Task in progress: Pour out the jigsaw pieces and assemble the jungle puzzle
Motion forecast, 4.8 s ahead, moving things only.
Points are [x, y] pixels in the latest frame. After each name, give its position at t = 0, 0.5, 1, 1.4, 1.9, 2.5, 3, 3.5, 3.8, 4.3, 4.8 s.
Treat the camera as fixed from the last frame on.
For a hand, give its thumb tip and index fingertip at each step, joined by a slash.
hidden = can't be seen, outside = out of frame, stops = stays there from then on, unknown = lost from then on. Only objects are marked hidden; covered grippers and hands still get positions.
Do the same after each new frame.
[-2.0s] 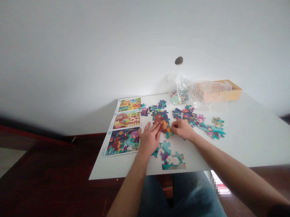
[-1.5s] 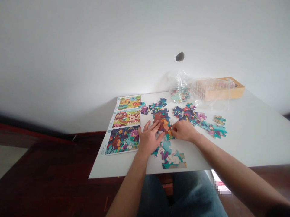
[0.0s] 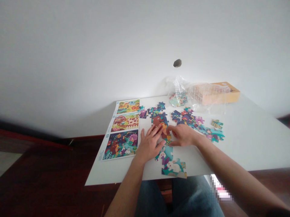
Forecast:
left hand: [164, 141]/[165, 128] [161, 141]/[161, 137] [158, 139]/[157, 146] [159, 140]/[161, 137] stops

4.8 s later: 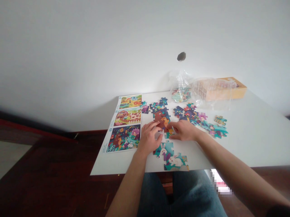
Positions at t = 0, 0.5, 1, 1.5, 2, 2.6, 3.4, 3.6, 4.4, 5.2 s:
right hand: [170, 137]/[168, 129] [174, 133]/[170, 128] [173, 131]/[170, 128] [172, 133]/[169, 129] [171, 133]/[170, 130] [167, 145]/[163, 141] [167, 147]/[165, 146] [167, 147]/[166, 146] [166, 138]/[165, 138] [168, 128]/[168, 129]

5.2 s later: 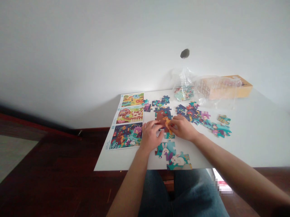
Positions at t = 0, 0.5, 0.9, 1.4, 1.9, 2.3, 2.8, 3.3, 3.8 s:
orange and teal jigsaw piece: [170, 134] [170, 134] [169, 134] [169, 134] [169, 134] [169, 134] [167, 138] stops
joined jigsaw section with white rabbits: [169, 154] [169, 154] [169, 154] [169, 154] [169, 154] [169, 153] [165, 160] [162, 159] [160, 156]
white and teal jigsaw corner piece: [185, 161] [185, 161] [185, 161] [185, 161] [185, 161] [184, 162] [181, 171] hidden hidden
left hand: [162, 130]/[164, 127] [162, 130]/[164, 127] [161, 130]/[164, 127] [161, 130]/[163, 128] [160, 130]/[164, 128] [175, 153]/[175, 146] [166, 174]/[176, 166] [172, 175]/[172, 161] [169, 172]/[171, 157]
right hand: [170, 126]/[170, 128] [170, 126]/[169, 127] [179, 117]/[176, 115] [179, 115]/[179, 112] [182, 115]/[183, 110] [182, 114]/[181, 109] [164, 133]/[161, 124] stops

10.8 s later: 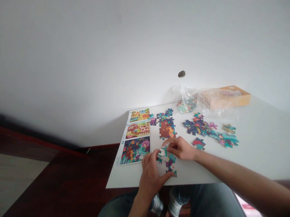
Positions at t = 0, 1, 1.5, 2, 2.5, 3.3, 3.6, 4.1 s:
white and teal jigsaw corner piece: [163, 153] [161, 158] [159, 166] [165, 155] [186, 166] [185, 167] [185, 168] [185, 169]
left hand: [171, 171]/[157, 150] [157, 165]/[157, 158] [154, 163]/[158, 159] [160, 157]/[162, 153] [168, 167]/[173, 159] [174, 171]/[174, 158] stops
right hand: [167, 151]/[163, 149] [164, 157]/[161, 153] [167, 151]/[163, 151] [169, 159]/[175, 161] [187, 161]/[193, 166] [186, 163]/[194, 167] stops

